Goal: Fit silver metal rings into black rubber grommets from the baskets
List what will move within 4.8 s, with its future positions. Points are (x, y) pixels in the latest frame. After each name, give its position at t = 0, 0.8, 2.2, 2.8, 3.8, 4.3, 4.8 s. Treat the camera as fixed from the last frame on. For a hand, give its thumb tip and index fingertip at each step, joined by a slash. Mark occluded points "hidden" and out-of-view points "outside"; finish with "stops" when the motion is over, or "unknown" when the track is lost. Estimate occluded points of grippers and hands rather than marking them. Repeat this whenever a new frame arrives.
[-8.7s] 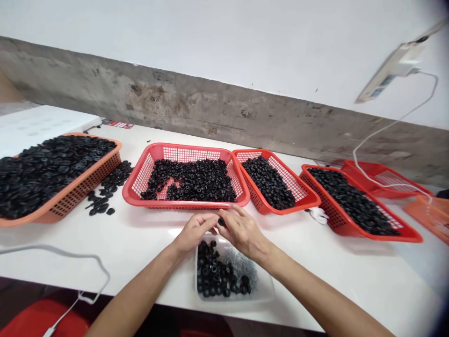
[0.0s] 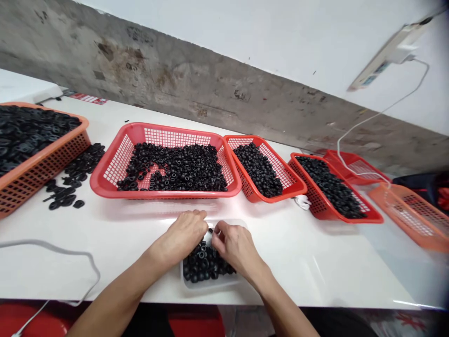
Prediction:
left hand: (199, 228)/(200, 235) (197, 230)/(198, 236) (187, 225)/(189, 235) (192, 225)/(193, 231) (198, 232)/(202, 231) (213, 240)/(217, 242) (211, 232)/(210, 237)
right hand: (219, 233)/(218, 235) (216, 229)/(215, 235) (214, 231)/(207, 231) (214, 230)/(207, 228) (216, 233)/(207, 226) (220, 236)/(215, 221) (235, 239)/(228, 225)

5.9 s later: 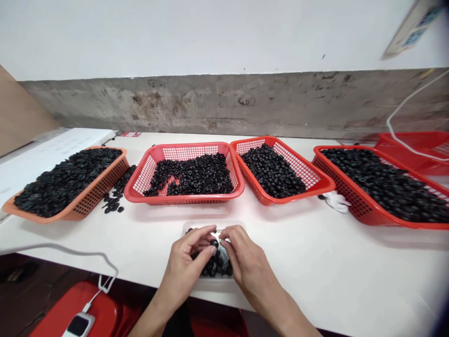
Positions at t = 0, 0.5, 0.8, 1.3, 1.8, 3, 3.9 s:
black rubber grommet: hidden (202, 236) (192, 238) (193, 242) (194, 242) (205, 224) (206, 233)
left hand: (213, 245)/(216, 229) (200, 235)/(200, 228) (192, 234)/(193, 230) (191, 240)/(196, 238) (194, 238)/(197, 233) (204, 223)/(209, 211) (204, 229)/(213, 225)
right hand: (226, 241)/(219, 242) (224, 245)/(214, 227) (229, 233)/(223, 234) (218, 233)/(217, 237) (211, 229)/(210, 227) (215, 221)/(204, 218) (210, 238)/(200, 222)

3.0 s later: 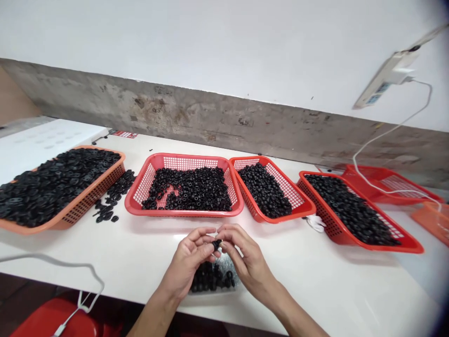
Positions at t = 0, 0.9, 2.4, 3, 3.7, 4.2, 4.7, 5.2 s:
black rubber grommet: (216, 244) (219, 254) (223, 266) (227, 266) (230, 274) (230, 281) (228, 277) (233, 276)
left hand: (217, 244)/(217, 230) (217, 250)/(223, 245) (225, 264)/(227, 279) (229, 263)/(230, 276) (233, 276)/(237, 292) (234, 280)/(244, 287) (232, 275)/(242, 278) (237, 279)/(244, 272)
right hand: (226, 242)/(217, 240) (221, 259)/(215, 244) (221, 268)/(217, 262) (224, 270)/(222, 259) (230, 275)/(231, 271) (229, 287)/(228, 278) (226, 290)/(223, 270) (227, 282)/(223, 261)

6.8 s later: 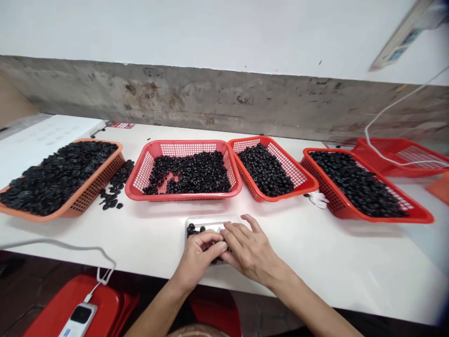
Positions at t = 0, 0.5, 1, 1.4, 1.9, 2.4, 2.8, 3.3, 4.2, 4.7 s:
black rubber grommet: (226, 243) (225, 247) (227, 249) (256, 194) hidden hidden hidden hidden hidden hidden
left hand: (227, 244)/(228, 248) (228, 249)/(232, 263) (229, 252)/(232, 255) (174, 227)/(177, 223) (178, 228)/(182, 225) (181, 225)/(182, 218) (181, 226)/(182, 220) (181, 226)/(182, 222) (177, 231)/(185, 228) (180, 230)/(185, 228)
right hand: (222, 246)/(221, 234) (224, 254)/(222, 240) (224, 251)/(225, 241) (251, 202)/(264, 202) (272, 235)/(268, 242) (264, 237)/(264, 241) (264, 237)/(264, 241) (265, 238)/(264, 242) (261, 243)/(263, 247) (259, 244)/(263, 247)

